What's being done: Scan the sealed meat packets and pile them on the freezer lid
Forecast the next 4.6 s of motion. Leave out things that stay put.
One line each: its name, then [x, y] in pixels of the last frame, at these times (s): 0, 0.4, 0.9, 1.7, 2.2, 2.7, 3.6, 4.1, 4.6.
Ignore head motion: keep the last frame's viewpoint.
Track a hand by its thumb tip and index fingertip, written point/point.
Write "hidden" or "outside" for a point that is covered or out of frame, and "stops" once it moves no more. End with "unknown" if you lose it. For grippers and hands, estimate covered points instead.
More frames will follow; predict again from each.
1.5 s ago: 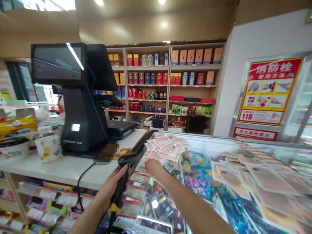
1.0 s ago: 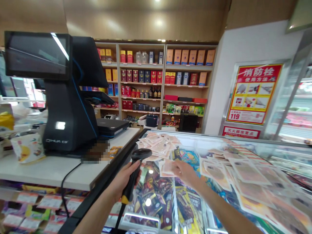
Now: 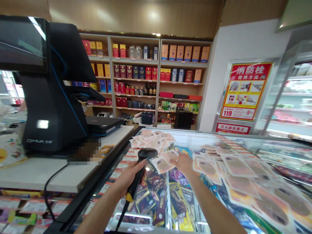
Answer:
black and yellow barcode scanner: [140, 169] [140, 168] [139, 167] [143, 168] [154, 167] [154, 165] [155, 171] [135, 171] [139, 171]
sealed meat packet: [171, 157] [173, 157] [171, 155] [182, 150] [184, 152] [191, 151] [212, 170] stops
sealed meat packet: [161, 164] [161, 164] [161, 164] [161, 164] [161, 164] [161, 164] [161, 164] [162, 164] [170, 157]
left hand: [146, 160]/[145, 169] [146, 160]/[144, 169] [145, 157]/[144, 166] [150, 159]/[149, 169] [161, 159]/[160, 166] [161, 157]/[159, 164] [162, 161]/[160, 169] [141, 162]/[140, 171] [146, 161]/[144, 170]
right hand: [172, 158]/[179, 155] [182, 159]/[182, 156] [171, 159]/[178, 154] [186, 150]/[186, 150] [188, 152]/[188, 151] [194, 151]/[194, 152] [214, 168]/[214, 161] [164, 168]/[170, 161] unknown

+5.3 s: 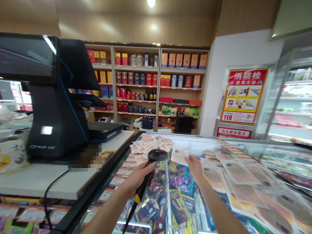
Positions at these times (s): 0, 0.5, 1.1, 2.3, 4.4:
black and yellow barcode scanner: [149, 172] [143, 166] [135, 165] [133, 170] [157, 168]
sealed meat packet: [180, 155] [201, 155] [203, 159] hidden hidden
left hand: [157, 163]/[156, 170] [148, 156]/[148, 165] [140, 155]/[140, 164] [139, 160]/[138, 168] [163, 160]/[163, 168]
right hand: [186, 157]/[185, 157] [206, 154]/[205, 155] [204, 155]/[203, 153] unknown

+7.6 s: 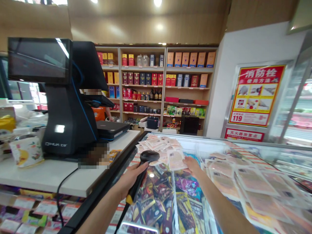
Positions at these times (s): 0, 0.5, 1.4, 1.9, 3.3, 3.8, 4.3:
black and yellow barcode scanner: [142, 173] [161, 174] [149, 172] [133, 175] [147, 179] [151, 180] [143, 172]
sealed meat packet: [176, 160] [187, 160] [231, 165] [230, 167] [230, 167] [230, 167] hidden
sealed meat packet: hidden hidden hidden hidden [180, 156] [181, 154] [219, 156]
left hand: [148, 162]/[146, 171] [168, 164]/[165, 172] [156, 163]/[154, 172] [141, 164]/[138, 174] [154, 168]/[151, 179] [159, 171]/[156, 181] [150, 161]/[147, 170]
right hand: [183, 160]/[183, 159] [195, 163]/[193, 163] [242, 167]/[243, 165] [182, 157]/[182, 164] [191, 155]/[188, 154] [191, 152]/[189, 150] [230, 153]/[228, 151]

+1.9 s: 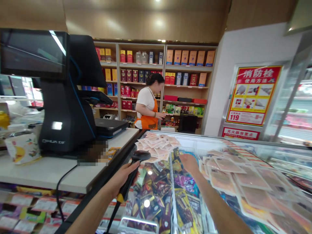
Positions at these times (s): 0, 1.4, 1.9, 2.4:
black and yellow barcode scanner: [133, 172] [148, 176] [152, 176] [143, 169]
sealed meat packet: hidden [180, 154] [180, 152] [217, 153]
left hand: [141, 161]/[138, 171] [154, 165]/[151, 175] [159, 168]/[157, 178] [150, 158]/[147, 167]
right hand: [181, 155]/[181, 162] [190, 153]/[186, 152] [190, 150]/[188, 148] [228, 151]/[226, 149]

